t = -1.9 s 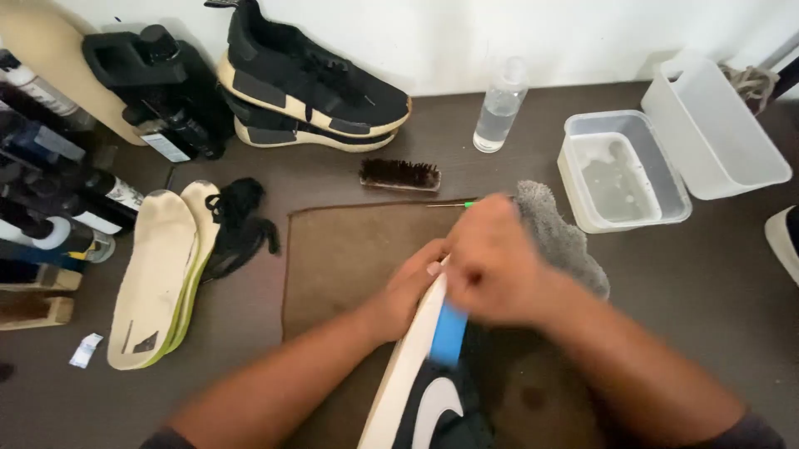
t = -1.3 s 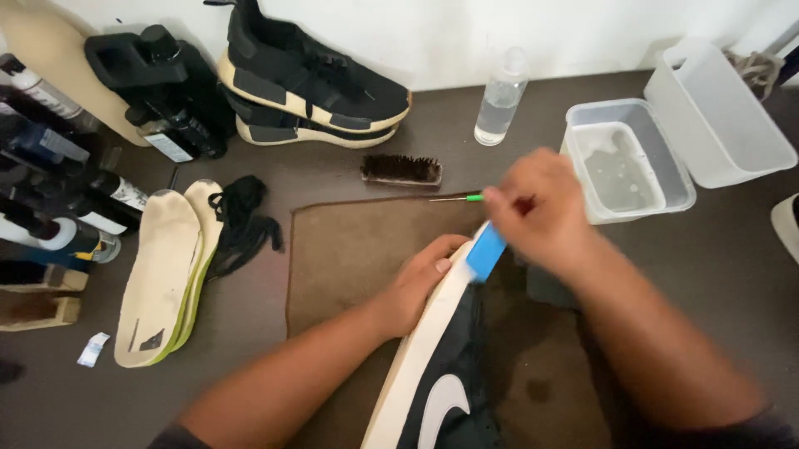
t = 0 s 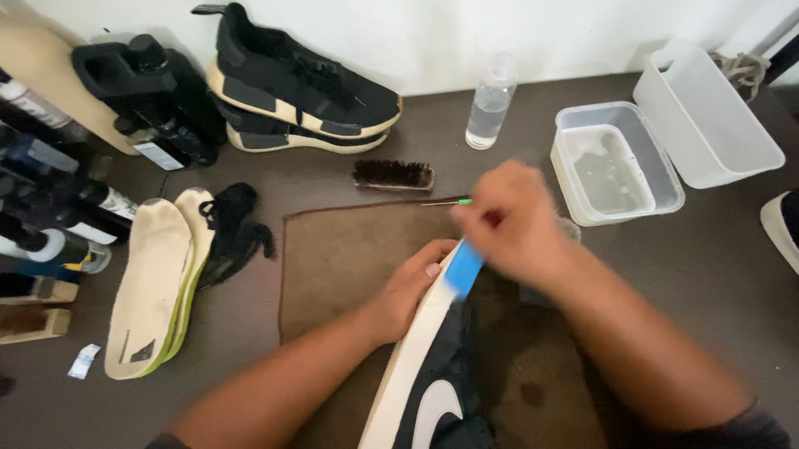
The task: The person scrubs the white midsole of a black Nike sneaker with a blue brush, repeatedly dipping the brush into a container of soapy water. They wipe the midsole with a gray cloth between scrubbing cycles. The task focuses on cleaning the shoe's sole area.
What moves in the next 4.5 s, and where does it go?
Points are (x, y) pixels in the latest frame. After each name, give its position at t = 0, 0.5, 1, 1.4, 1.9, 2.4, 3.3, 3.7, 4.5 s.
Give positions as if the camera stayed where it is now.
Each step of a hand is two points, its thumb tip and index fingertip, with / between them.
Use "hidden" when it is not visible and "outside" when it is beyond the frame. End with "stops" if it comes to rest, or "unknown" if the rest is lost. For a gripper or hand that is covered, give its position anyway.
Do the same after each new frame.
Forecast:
blue scrub brush: (464, 268) (436, 329) (432, 356) (432, 340) (443, 329) (464, 286) (476, 257) (472, 266) (426, 359)
black Nike sneaker with white midsole: (428, 372) (425, 385) (429, 397) (427, 389) (423, 382) (429, 371) (431, 369) (434, 369) (423, 399)
right hand: (455, 207)/(484, 231) (414, 263)/(450, 277) (405, 290)/(445, 300) (410, 274)/(452, 283) (416, 262)/(454, 274) (445, 228)/(467, 242) (471, 201)/(502, 219) (470, 207)/(504, 229) (400, 296)/(441, 302)

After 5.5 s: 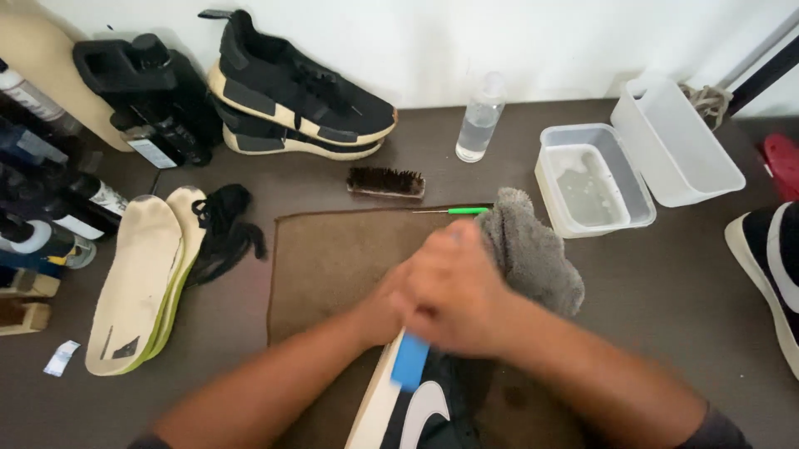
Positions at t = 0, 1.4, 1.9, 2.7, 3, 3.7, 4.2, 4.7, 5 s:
blue scrub brush: (409, 360) (474, 257) (470, 258) (437, 317) (434, 323) (441, 303) (446, 298) (450, 282) (431, 336)
black Nike sneaker with white midsole: (413, 402) (419, 372) (421, 369) (416, 380) (419, 380) (421, 372) (422, 374) (421, 368) (416, 386)
left hand: (438, 261)/(461, 246) (431, 263)/(458, 257) (430, 262)/(458, 255) (425, 260)/(449, 261) (436, 261)/(457, 257) (432, 259)/(453, 262) (439, 261)/(465, 255) (431, 262)/(457, 253) (426, 257)/(458, 255)
right hand: (394, 295)/(429, 305) (468, 205)/(493, 225) (470, 208)/(496, 223) (429, 246)/(461, 258) (421, 251)/(459, 265) (436, 241)/(464, 254) (439, 235)/(476, 253) (440, 229)/(471, 245) (416, 261)/(449, 277)

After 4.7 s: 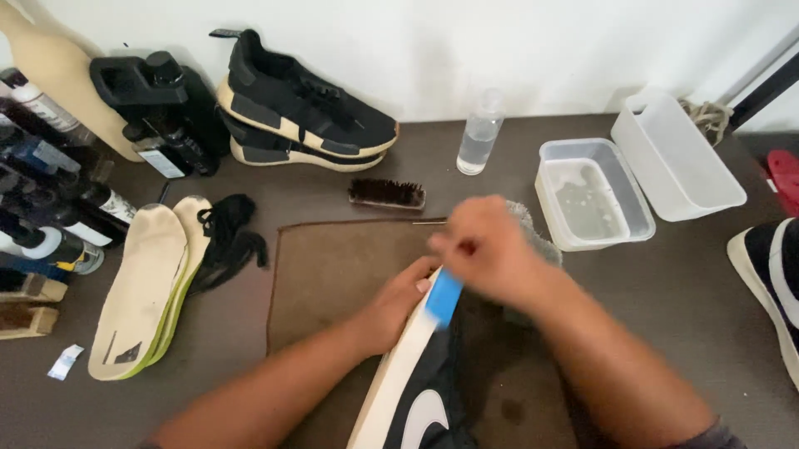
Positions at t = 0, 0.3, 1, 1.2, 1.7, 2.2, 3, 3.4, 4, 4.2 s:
blue scrub brush: (443, 296) (423, 349) (468, 262) (429, 335) (419, 331) (414, 359) (473, 262) (467, 262) (453, 280) (402, 370)
black Nike sneaker with white midsole: (415, 382) (409, 400) (417, 381) (409, 395) (409, 392) (407, 405) (414, 380) (416, 378) (411, 383) (406, 410)
right hand: (434, 242)/(465, 259) (410, 274)/(442, 291) (464, 207)/(492, 234) (416, 270)/(442, 286) (412, 264)/(444, 281) (395, 288)/(428, 305) (474, 209)/(500, 230) (469, 209)/(495, 232) (448, 229)/(478, 249) (387, 297)/(425, 307)

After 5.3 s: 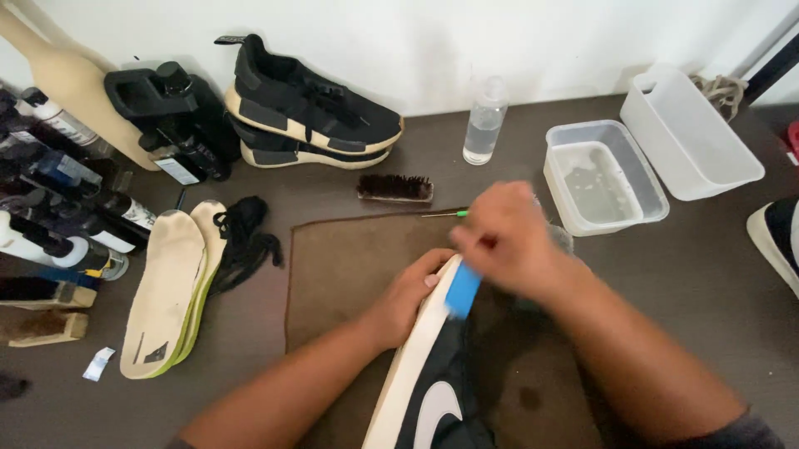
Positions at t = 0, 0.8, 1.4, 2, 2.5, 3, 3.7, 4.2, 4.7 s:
blue scrub brush: (463, 288) (426, 345) (463, 272) (468, 247) (461, 261) (463, 276) (451, 300) (464, 270) (473, 255)
black Nike sneaker with white midsole: (429, 373) (419, 392) (428, 369) stops
right hand: (453, 226)/(483, 248) (407, 278)/(443, 294) (459, 217)/(485, 238) (470, 204)/(490, 223) (461, 212)/(482, 232) (453, 223)/(479, 239) (440, 238)/(470, 258) (457, 215)/(484, 234) (471, 202)/(495, 220)

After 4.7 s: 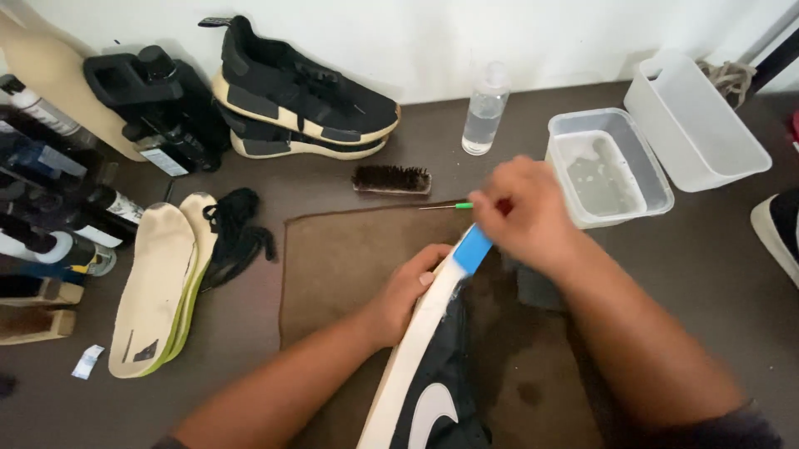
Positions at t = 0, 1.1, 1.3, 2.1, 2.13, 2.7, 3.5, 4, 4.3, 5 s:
blue scrub brush: (473, 249) (453, 288) (446, 308) (436, 324) (435, 325) (463, 282) (429, 335) (437, 329) (464, 276) (467, 281)
black Nike sneaker with white midsole: (426, 370) (425, 375) (424, 382) (420, 384) (419, 384) (427, 372) (420, 388) (426, 385) (425, 372) (427, 365)
right hand: (471, 195)/(497, 214) (443, 227)/(479, 244) (429, 244)/(464, 262) (411, 260)/(452, 274) (419, 253)/(457, 269) (450, 223)/(486, 241) (409, 270)/(449, 280) (414, 264)/(454, 274) (450, 216)/(477, 236) (465, 216)/(490, 243)

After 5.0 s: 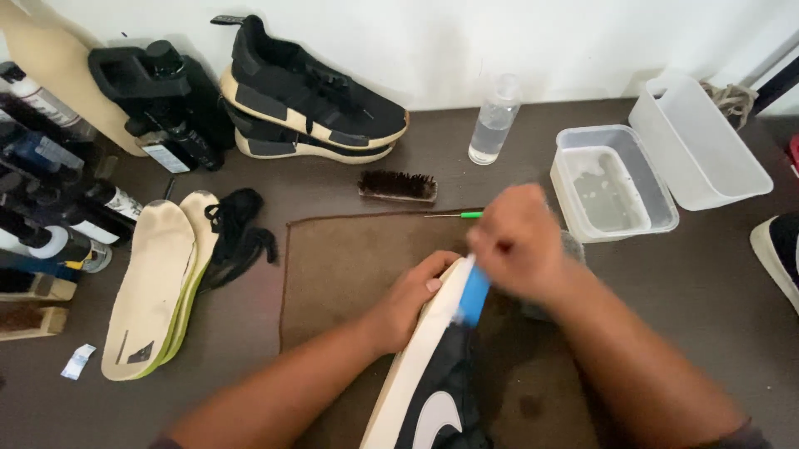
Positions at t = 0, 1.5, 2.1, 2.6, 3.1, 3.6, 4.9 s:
blue scrub brush: (473, 293) (487, 259) (440, 347) (458, 326) (466, 308) (455, 341) (450, 251)
black Nike sneaker with white midsole: (429, 377) (431, 374) (427, 396) (428, 395) (429, 383) (427, 399) (424, 372)
gray fluffy cloth: (571, 249) (571, 249) (571, 249) (571, 249) (571, 249) (571, 249) (530, 251)
right hand: (473, 228)/(497, 256) (491, 206)/(518, 226) (418, 281)/(454, 289) (452, 255)/(483, 277) (460, 240)/(493, 264) (453, 266)/(477, 293) (536, 252)/(545, 221)

